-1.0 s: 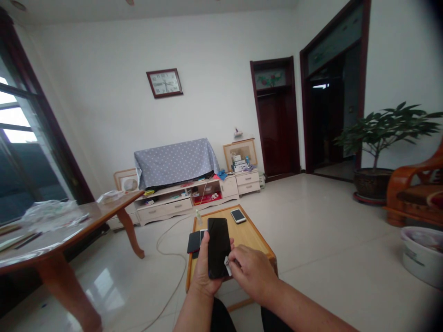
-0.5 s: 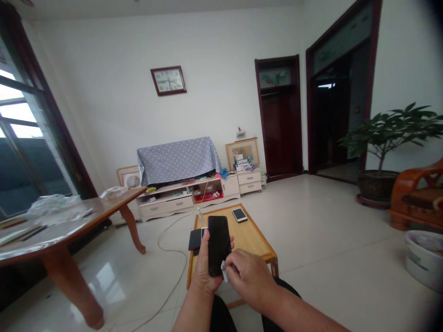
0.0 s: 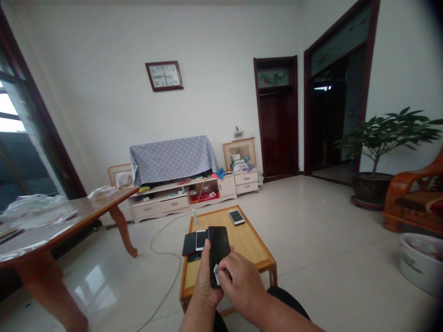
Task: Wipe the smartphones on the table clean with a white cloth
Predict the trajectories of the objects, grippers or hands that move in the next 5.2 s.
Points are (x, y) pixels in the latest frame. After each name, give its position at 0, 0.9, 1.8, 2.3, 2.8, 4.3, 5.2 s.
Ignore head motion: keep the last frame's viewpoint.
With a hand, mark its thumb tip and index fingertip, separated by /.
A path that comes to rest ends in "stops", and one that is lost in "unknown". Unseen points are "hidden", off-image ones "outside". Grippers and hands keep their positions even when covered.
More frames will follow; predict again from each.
large black smartphone: (219, 253) (217, 250) (233, 219) (236, 217) stops
white cloth: (217, 273) (233, 269) (237, 227) (238, 222) hidden (219, 238) (217, 239)
left hand: (213, 244)/(227, 244) (208, 236)/(218, 237) (214, 233)/(218, 235) (215, 232)/(218, 237) (216, 233)/(219, 237) (208, 235)/(204, 236) (205, 233)/(205, 234)
right hand: (226, 267)/(224, 271) (229, 249)/(227, 261) (235, 218)/(237, 223) (237, 215)/(239, 219) unknown

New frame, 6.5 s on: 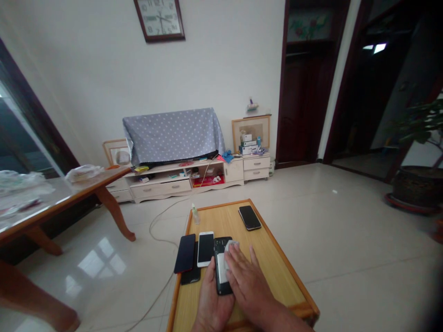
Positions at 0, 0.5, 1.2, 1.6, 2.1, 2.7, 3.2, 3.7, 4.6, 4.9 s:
white cloth: (230, 251) (227, 257) (237, 241) (235, 244) (238, 257) (239, 270) (234, 275) (238, 273) (245, 266) (247, 267)
black smartphone with white back label: (223, 266) (227, 263) (238, 258) (238, 265) (228, 266) (230, 269) (225, 273) (232, 273) (239, 275) (241, 275)
left hand: (216, 261)/(229, 253) (220, 260)/(234, 254) (237, 265)/(238, 252) (246, 276)/(237, 253) (237, 277)/(222, 252) (242, 279)/(224, 254) (240, 278)/(226, 258) (241, 281)/(225, 257) (245, 281)/(232, 258) (245, 282)/(234, 258)
right hand: (229, 280)/(220, 259) (229, 286)/(220, 262) (244, 248)/(239, 236) (246, 248)/(238, 240) (244, 249)/(239, 250) (236, 269)/(236, 269) (230, 274)/(232, 277) (234, 269)/(239, 273) (243, 266)/(246, 267) (243, 265)/(247, 267)

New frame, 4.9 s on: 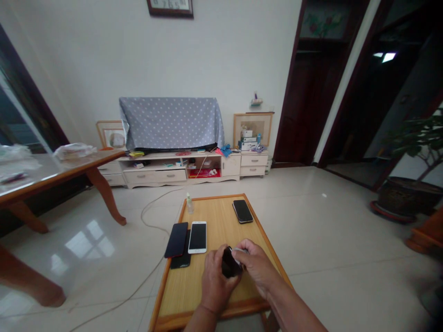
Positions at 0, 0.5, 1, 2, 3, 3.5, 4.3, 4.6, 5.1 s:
white cloth: (237, 255) (243, 253) (250, 249) (258, 247) (241, 249) (222, 267) (229, 263) (228, 262) (238, 253)
left hand: (234, 269)/(225, 247) (235, 270)/(226, 246) (243, 276)/(226, 246) (225, 266)/(223, 263) (220, 274)/(220, 273) stops
right hand: (234, 253)/(238, 255) (237, 255)/(237, 257) (244, 249)/(244, 255) (258, 240)/(257, 244) (248, 255)/(240, 243) (232, 274)/(223, 258) (239, 268)/(231, 251) (238, 270)/(230, 252) (244, 261)/(237, 246)

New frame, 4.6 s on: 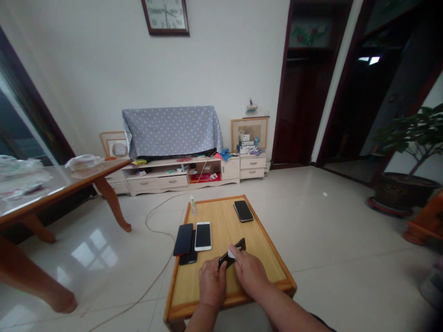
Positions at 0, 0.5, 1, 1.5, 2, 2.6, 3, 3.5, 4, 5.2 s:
white cloth: (231, 253) (240, 244) (243, 243) (242, 246) (245, 244) (246, 239) (241, 244) (240, 245) (247, 238) (245, 240)
right hand: (241, 258)/(233, 244) (246, 250)/(239, 239) (242, 243)/(239, 238) (247, 237)/(246, 240) (247, 236)/(247, 235) (245, 238)/(243, 237) (241, 245)/(239, 244) (242, 245)/(240, 244) (251, 232)/(253, 233) (247, 238)/(244, 238)

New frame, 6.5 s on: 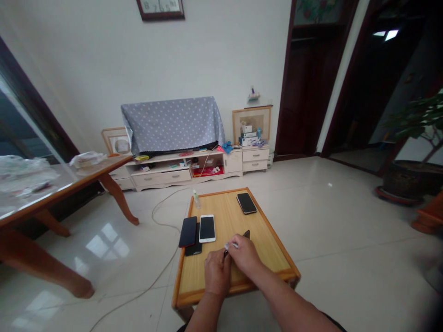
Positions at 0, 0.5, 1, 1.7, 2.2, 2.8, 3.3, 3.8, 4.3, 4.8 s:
white cloth: (230, 246) (242, 235) (244, 233) (246, 232) (243, 235) (235, 244) (238, 244) (238, 251) (235, 237) (234, 234)
left hand: (227, 255)/(230, 256) (229, 255)/(230, 253) (229, 255)/(230, 252) (230, 254)/(231, 251) (230, 254)/(231, 251) (228, 255)/(231, 252) (230, 251)/(231, 248) (229, 248)/(228, 243) (234, 249)/(233, 246) (232, 249)/(232, 243)
right hand: (232, 245)/(231, 247) (241, 235)/(240, 239) (244, 233)/(243, 236) (246, 231)/(244, 235) (242, 235)/(240, 238) (239, 245)/(232, 243) (241, 247)/(236, 247) (238, 245)/(238, 245) (240, 233)/(237, 232) (241, 230)/(239, 232)

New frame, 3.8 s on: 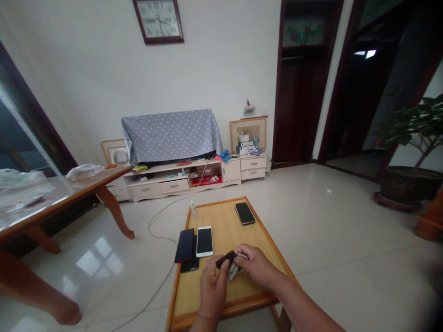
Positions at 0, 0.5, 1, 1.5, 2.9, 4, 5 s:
white cloth: (236, 266) (231, 250) (231, 247) (232, 250) (229, 248) (246, 261) hidden
black smartphone with white back label: (226, 259) (230, 261) (228, 257) (226, 255) (225, 255) (234, 271) outside
left hand: (226, 263)/(225, 257) (231, 264)/(231, 261) (229, 264)/(230, 257) (226, 260)/(228, 255) (227, 257)/(230, 255) (235, 278)/(238, 272) unknown
right hand: (235, 259)/(235, 259) (237, 246)/(234, 245) (238, 242)/(237, 245) (230, 249)/(229, 248) (230, 246)/(229, 246) (244, 266)/(241, 269) unknown

